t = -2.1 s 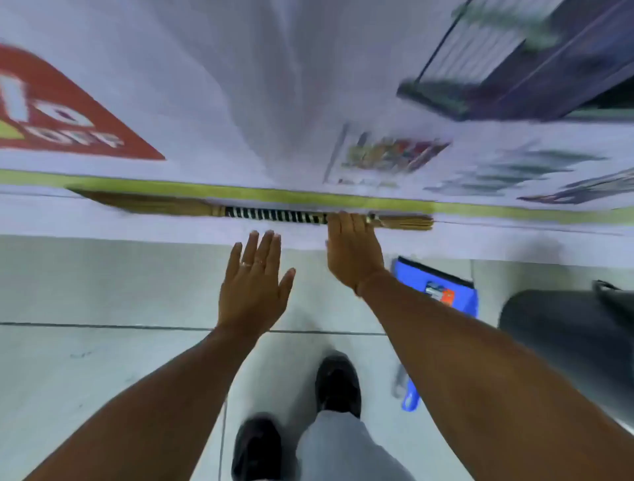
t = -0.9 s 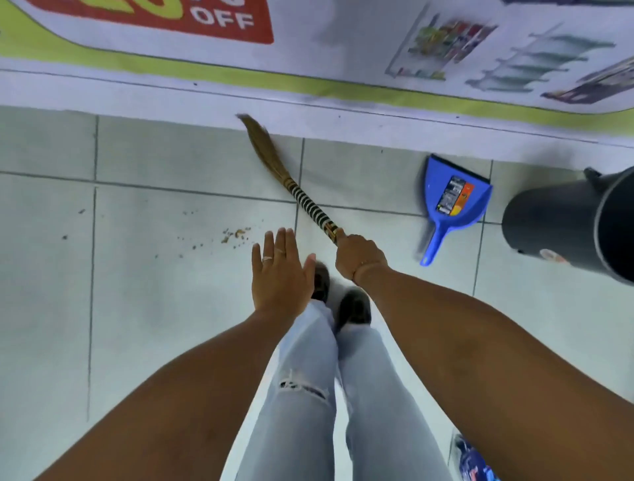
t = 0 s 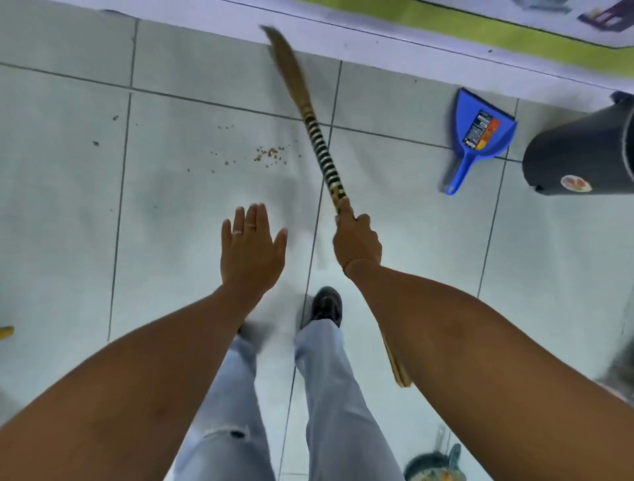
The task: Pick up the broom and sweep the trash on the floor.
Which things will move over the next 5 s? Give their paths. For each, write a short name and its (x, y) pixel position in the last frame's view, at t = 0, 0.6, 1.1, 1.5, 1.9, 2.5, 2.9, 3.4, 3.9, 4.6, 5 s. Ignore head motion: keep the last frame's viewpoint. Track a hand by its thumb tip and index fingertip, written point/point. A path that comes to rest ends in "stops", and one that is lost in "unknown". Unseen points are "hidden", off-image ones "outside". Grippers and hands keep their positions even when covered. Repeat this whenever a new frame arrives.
straw broom with striped handle: (327, 165) (262, 238) (188, 235) (82, 231) (17, 226) (56, 240) outside (56, 273) (57, 320) (165, 250) (253, 132)
small pile of brown crumbs: (268, 154) (268, 154) (203, 159) stops
left hand: (278, 234)/(254, 208) (197, 282)/(181, 260) (146, 289)/(126, 266) (80, 309)/(63, 290) (14, 309)/outside (13, 337)/outside (15, 355)/outside (19, 355)/outside (40, 325)/(16, 306) (112, 308)/(98, 289) (188, 241)/(169, 226)
right hand: (340, 220)/(347, 199) (275, 270)/(283, 263) (218, 278)/(228, 260) (127, 282)/(136, 251) (45, 248)/(53, 250) (85, 262)/(67, 269) (27, 291)/(32, 274) (90, 293)/(84, 297) (109, 348)/(114, 335) (211, 284)/(215, 268) (280, 188)/(287, 172)

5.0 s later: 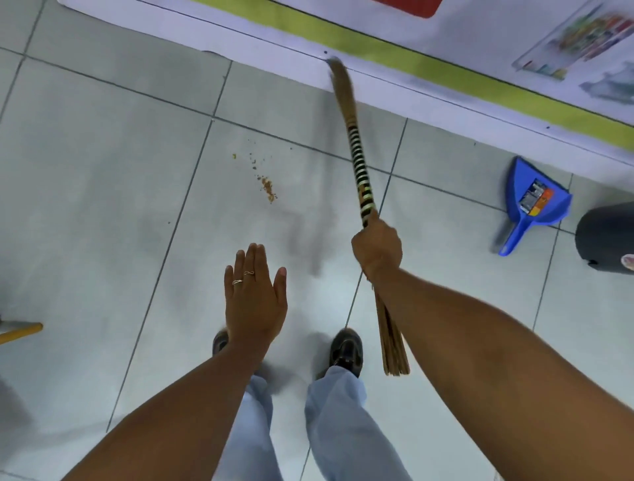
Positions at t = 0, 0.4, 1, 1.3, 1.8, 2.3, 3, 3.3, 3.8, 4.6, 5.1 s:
straw broom with striped handle: (362, 174) (336, 184) (314, 227) (318, 258) (280, 241) (302, 261) (220, 261) (208, 246) (244, 251) (463, 275) outside
small pile of brown crumbs: (267, 186) (267, 186) (267, 186) (267, 186) (267, 186) (267, 186) (259, 182) (236, 168) (230, 167) stops
left hand: (283, 269)/(259, 250) (302, 260)/(277, 244) (230, 244)/(212, 213) (208, 256)/(194, 225) (198, 260)/(192, 234) (206, 293)/(200, 269) (147, 257)/(142, 237) (145, 250)/(142, 229) (208, 258)/(201, 235) (423, 300)/(408, 274) (576, 240)/(555, 216)
right hand: (368, 228)/(372, 214) (354, 211)/(357, 206) (334, 304)/(336, 274) (320, 300)/(326, 294) (292, 280)/(300, 275) (311, 331)/(319, 307) (211, 297)/(223, 302) (204, 281)/(214, 286) (257, 310)/(256, 308) (460, 348)/(465, 343) (630, 287)/(614, 296)

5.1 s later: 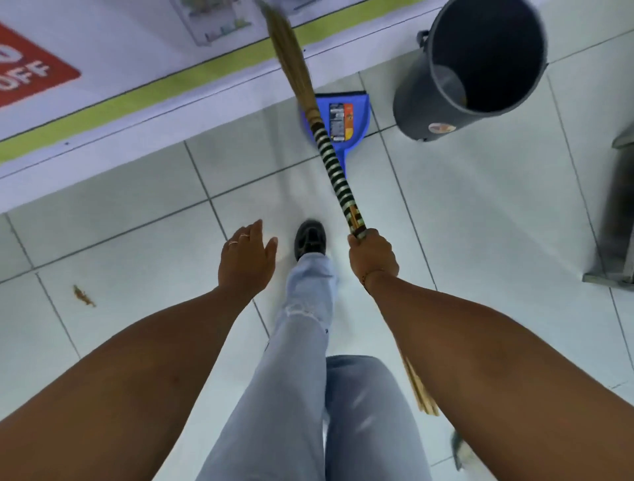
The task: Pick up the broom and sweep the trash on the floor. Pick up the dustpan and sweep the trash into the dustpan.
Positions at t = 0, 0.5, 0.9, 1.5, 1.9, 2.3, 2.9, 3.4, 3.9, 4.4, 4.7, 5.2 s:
straw broom with striped handle: (339, 178) (393, 126) (379, 161) (372, 165) (304, 181) (221, 284) (56, 370) (109, 318) (159, 296) (173, 301) (165, 305) (157, 301)
blue dustpan: (340, 122) (340, 122) (333, 142) (325, 163) (233, 186) (150, 306) (11, 431) (67, 388) (83, 348) (81, 347) (77, 362) (75, 373)
small pile of brown crumbs: (83, 296) (83, 296) (83, 296) (83, 296) (83, 296) (83, 296) (83, 296) (83, 296) (83, 296) (87, 335) (114, 334) (110, 346)
left hand: (273, 239)/(255, 222) (348, 143)/(331, 132) (350, 178)/(328, 171) (321, 183)/(301, 182) (229, 224)/(210, 233) (159, 372)/(137, 368) outside (79, 424)/(70, 423) (92, 392)/(70, 385) (87, 394)/(72, 386) (86, 409)/(70, 403) (89, 419)/(79, 415)
right hand: (352, 232)/(360, 236) (411, 161)/(415, 176) (392, 186)/(397, 195) (377, 202)/(385, 214) (314, 225)/(328, 223) (229, 326)/(244, 320) (71, 394)/(86, 366) (128, 338)/(125, 314) (175, 313)/(176, 300) (187, 311)/(186, 301) (179, 315)/(177, 304) (173, 311)/(171, 300)

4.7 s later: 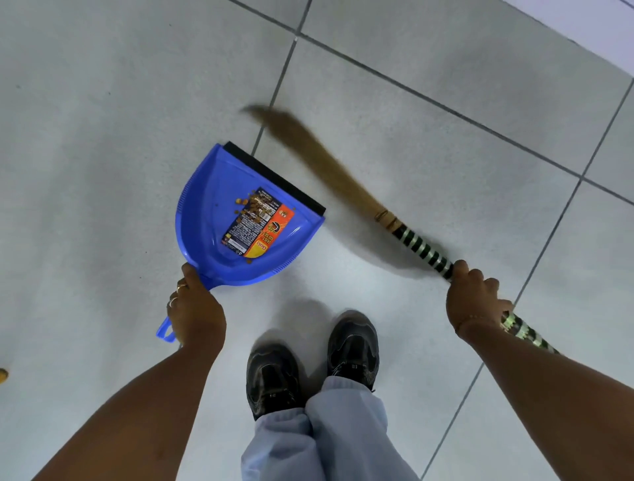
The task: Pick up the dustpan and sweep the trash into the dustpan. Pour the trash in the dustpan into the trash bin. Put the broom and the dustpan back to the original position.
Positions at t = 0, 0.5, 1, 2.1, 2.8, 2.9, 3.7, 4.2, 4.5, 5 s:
straw broom with striped handle: (432, 258) (429, 243) (458, 295) outside outside outside outside outside outside outside
blue dustpan: (245, 218) (231, 232) (207, 234) outside outside outside outside outside outside outside
small pile of brown crumbs: (255, 205) (241, 217) (220, 207) outside outside outside hidden hidden hidden hidden
left hand: (201, 298)/(183, 267) (194, 318)/(180, 296) (193, 351)/(166, 331) outside outside outside outside outside outside outside
right hand: (467, 298)/(459, 274) (465, 285)/(460, 263) (506, 360)/(495, 321) outside outside outside outside outside outside outside

